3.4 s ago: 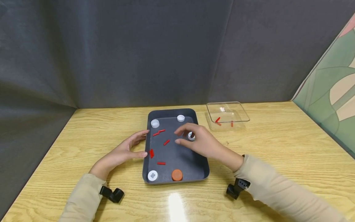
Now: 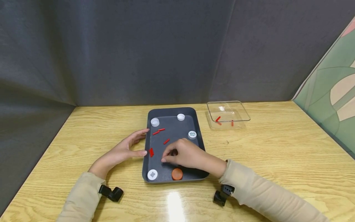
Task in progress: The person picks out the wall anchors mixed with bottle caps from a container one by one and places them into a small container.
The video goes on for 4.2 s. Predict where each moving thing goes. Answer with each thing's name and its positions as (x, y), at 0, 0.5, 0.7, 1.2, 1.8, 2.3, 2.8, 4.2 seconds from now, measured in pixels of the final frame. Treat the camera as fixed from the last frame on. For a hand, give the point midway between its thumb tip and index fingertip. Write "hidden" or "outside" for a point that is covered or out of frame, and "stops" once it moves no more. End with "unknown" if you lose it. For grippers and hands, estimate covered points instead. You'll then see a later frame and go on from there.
red wall anchor: (163, 159) (171, 151) (174, 149) (182, 143) (194, 133) (204, 126) (216, 117) (224, 115)
right hand: (166, 162) (175, 154) (178, 151) (186, 144) (198, 135) (209, 126) (220, 117) (228, 115)

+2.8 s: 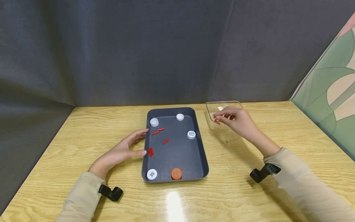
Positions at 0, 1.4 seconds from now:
red wall anchor: (215, 117) (223, 115)
right hand: (219, 117) (227, 115)

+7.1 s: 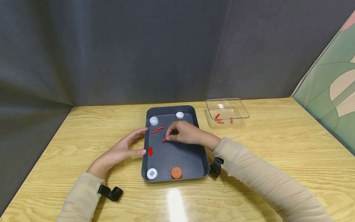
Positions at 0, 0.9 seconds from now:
red wall anchor: (165, 140) (172, 134)
right hand: (170, 139) (177, 135)

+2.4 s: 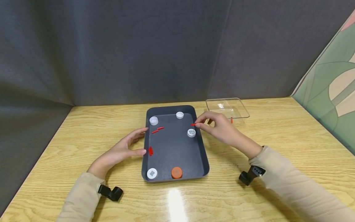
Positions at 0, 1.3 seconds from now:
red wall anchor: (194, 125) (214, 114)
right hand: (200, 125) (220, 115)

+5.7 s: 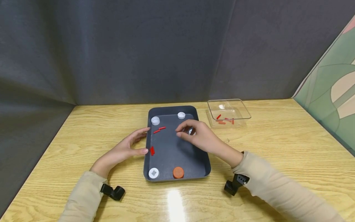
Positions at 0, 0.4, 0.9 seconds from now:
right hand: (181, 133) (168, 138) (160, 146)

